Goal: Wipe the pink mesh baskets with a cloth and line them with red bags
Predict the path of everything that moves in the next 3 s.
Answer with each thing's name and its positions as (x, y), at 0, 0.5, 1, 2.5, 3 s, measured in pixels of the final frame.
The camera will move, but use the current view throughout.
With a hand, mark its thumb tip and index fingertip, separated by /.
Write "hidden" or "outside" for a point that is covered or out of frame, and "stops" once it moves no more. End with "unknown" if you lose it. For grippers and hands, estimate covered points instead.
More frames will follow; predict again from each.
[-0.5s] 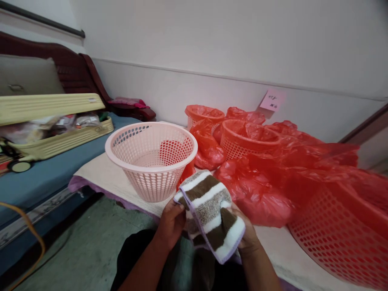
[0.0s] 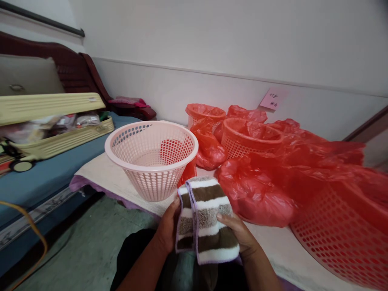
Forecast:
brown and white striped cloth: (207, 220) (207, 218) (193, 215) (193, 219) (200, 232)
left hand: (182, 197)/(198, 197) (193, 208)/(195, 200) (195, 208)/(195, 199) unknown
right hand: (218, 214)/(210, 204) (218, 209)/(209, 200) (204, 204)/(207, 198) (199, 215)/(195, 213) (209, 222)/(198, 209)

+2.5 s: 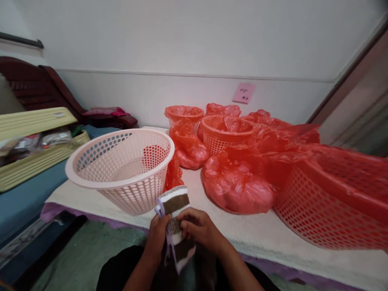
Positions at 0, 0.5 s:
brown and white striped cloth: (177, 226) (185, 239)
right hand: (182, 221)/(180, 219) (191, 227)/(182, 215)

